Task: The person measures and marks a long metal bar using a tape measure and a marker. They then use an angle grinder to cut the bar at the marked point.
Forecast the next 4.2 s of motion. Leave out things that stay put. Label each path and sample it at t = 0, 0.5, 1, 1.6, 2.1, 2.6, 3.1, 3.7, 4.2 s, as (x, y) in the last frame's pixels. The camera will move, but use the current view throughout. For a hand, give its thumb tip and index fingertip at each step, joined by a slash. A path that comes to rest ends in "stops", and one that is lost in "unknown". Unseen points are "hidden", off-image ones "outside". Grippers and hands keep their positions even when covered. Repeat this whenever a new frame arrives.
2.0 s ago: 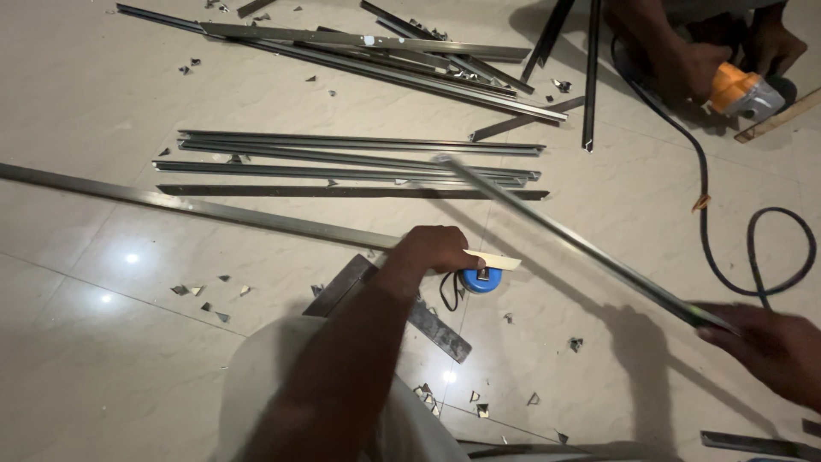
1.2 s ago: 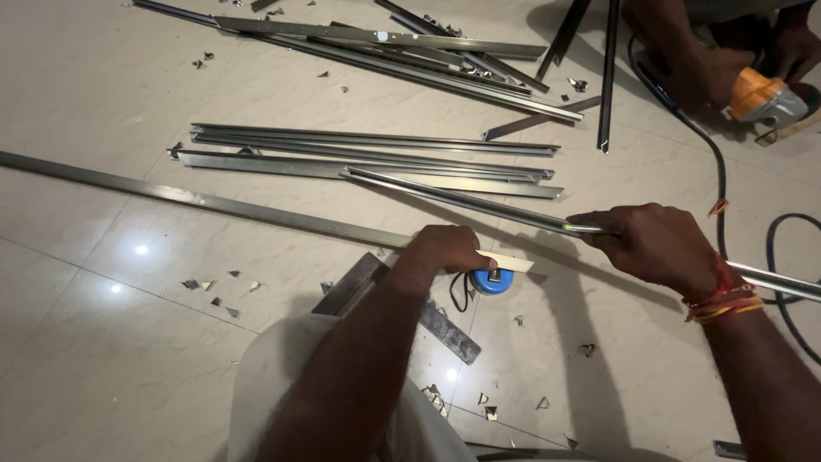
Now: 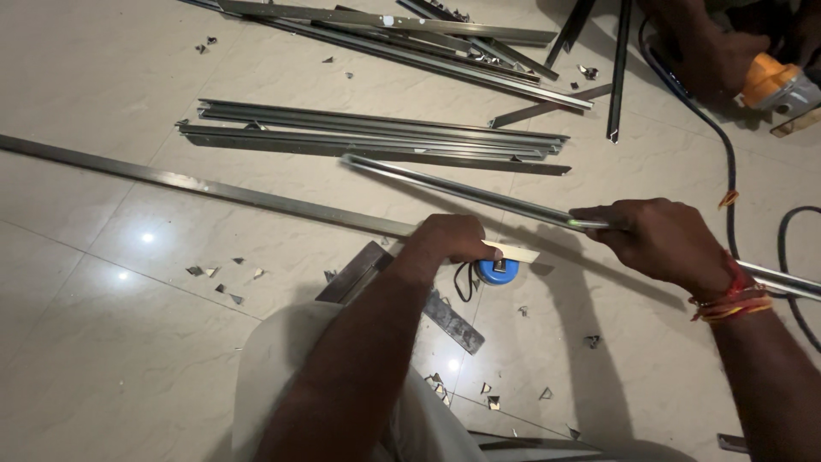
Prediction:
long flat metal bar: (272, 203) (289, 208) (291, 209) (299, 206) (299, 203) (303, 201) (329, 136) (295, 193) (290, 207)
shiny mitred metal channel: (584, 223) (570, 253) (577, 283) (578, 280) (583, 273) (576, 254) (583, 253) (579, 246) (557, 266)
green-tipped marker pen: (591, 223) (584, 256) (589, 286) (591, 283) (599, 279) (609, 271) (615, 268) (613, 266) (582, 277)
left hand: (501, 259)/(465, 261) (491, 259)/(460, 257) (489, 258)/(461, 253) (494, 255)/(457, 253) (496, 253)/(459, 246) (499, 248)/(463, 243) (521, 185)/(464, 165) (496, 244)/(446, 241) (491, 258)/(446, 261)
right hand: (595, 238)/(584, 221) (587, 270)/(574, 246) (590, 298)/(582, 275) (590, 296)/(583, 273) (595, 288)/(590, 265) (601, 281)/(598, 258) (605, 277)/(606, 258) (604, 276)/(603, 254) (578, 288)/(576, 269)

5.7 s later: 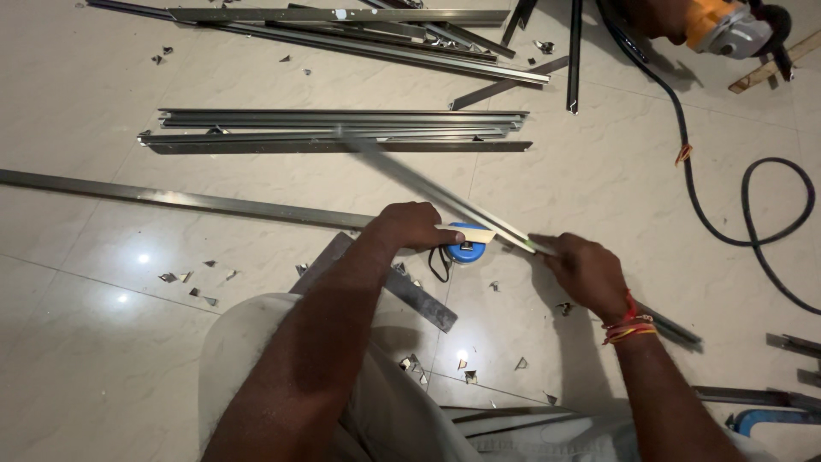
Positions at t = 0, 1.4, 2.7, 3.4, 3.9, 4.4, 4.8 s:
long flat metal bar: (246, 208) (246, 208) (252, 203) (254, 204) (255, 204) (262, 205) (263, 206)
green-tipped marker pen: (543, 248) (554, 246) (484, 263) (474, 319) (439, 346) (436, 340) (435, 340)
right hand: (545, 258)/(541, 240) (549, 256)/(550, 244) (487, 274)/(475, 247) (468, 335)/(475, 314) (439, 354)/(434, 345) (432, 350)/(432, 342) (432, 350)/(435, 344)

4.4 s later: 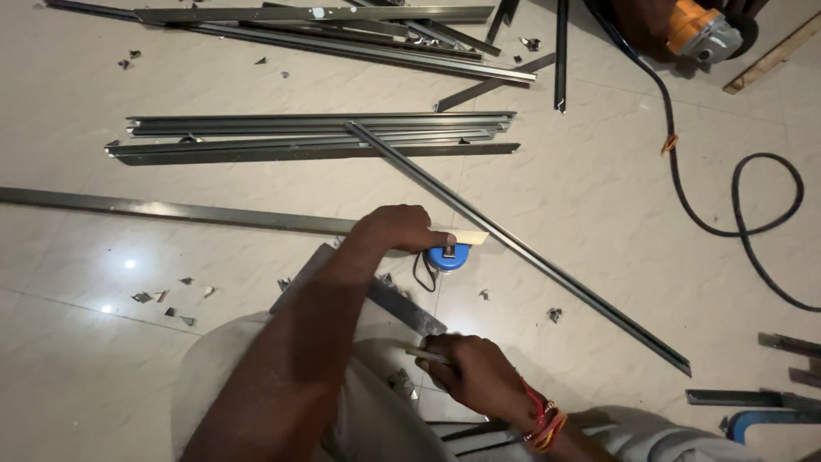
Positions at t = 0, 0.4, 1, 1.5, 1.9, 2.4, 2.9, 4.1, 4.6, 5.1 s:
long flat metal bar: (241, 217) (243, 218) (242, 218) (243, 217) (243, 217) (243, 217) (240, 215) (218, 213) (222, 214) (234, 214)
shiny mitred metal channel: (512, 245) (512, 245) (512, 245) (512, 245) (512, 245) (512, 245) (512, 239) (431, 195) (352, 183) (352, 183)
green-tipped marker pen: (427, 354) (426, 354) (429, 355) (429, 355) (427, 354) (437, 343) (616, 268) (498, 186) (521, 207) (503, 325)
right hand: (423, 365)/(423, 356) (422, 365)/(426, 358) (423, 365)/(426, 358) (422, 367)/(427, 358) (420, 367)/(425, 357) (432, 354)/(435, 347) (592, 288)/(607, 273) (495, 204)/(500, 194) (509, 223)/(515, 212) (508, 336)/(511, 332)

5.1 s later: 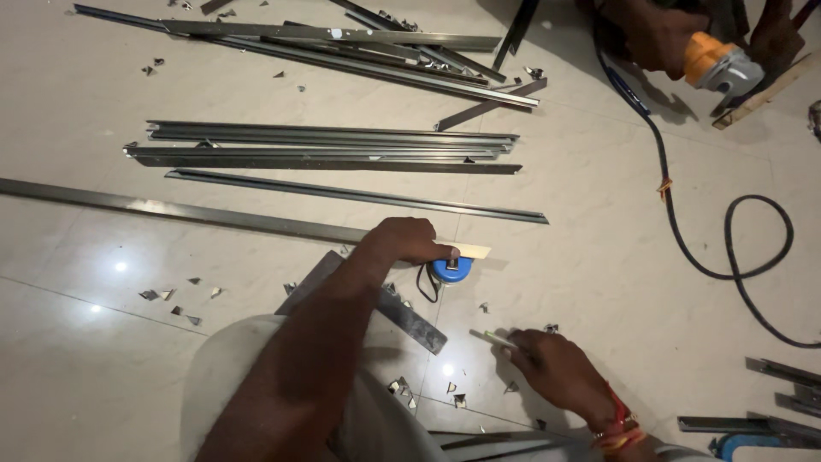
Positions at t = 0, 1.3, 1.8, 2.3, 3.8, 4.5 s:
green-tipped marker pen: (502, 341) (445, 295) (451, 292) (436, 294) stops
right hand: (507, 352)/(509, 348) (451, 302)/(449, 291) (455, 294)/(457, 271) (438, 303)/(432, 278) (440, 303)/(432, 284) (445, 300)/(435, 285)

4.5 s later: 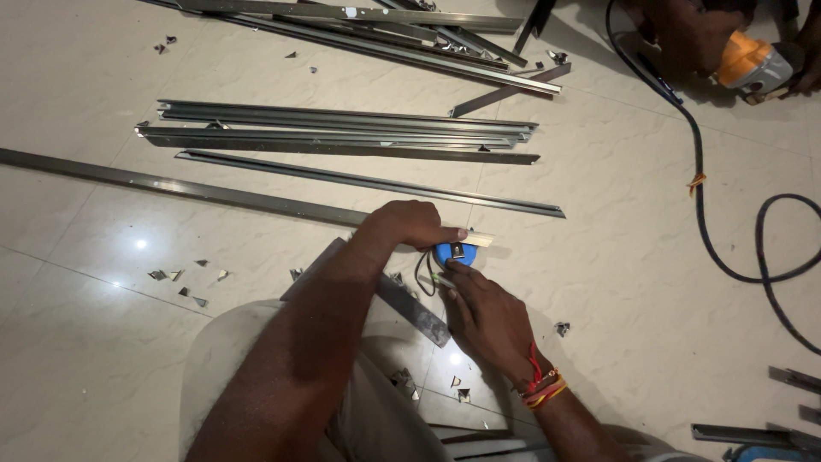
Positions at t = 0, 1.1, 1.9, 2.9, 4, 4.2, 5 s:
long flat metal bar: (246, 198) (247, 200) (252, 179) (240, 179) (247, 180) (247, 180) (254, 181)
green-tipped marker pen: (446, 284) (445, 286) (441, 290) (448, 294) (462, 315) stops
right hand: (453, 294)/(443, 278) (451, 296)/(443, 278) (445, 301)/(439, 283) (453, 305)/(448, 289) (466, 323)/(469, 325) stops

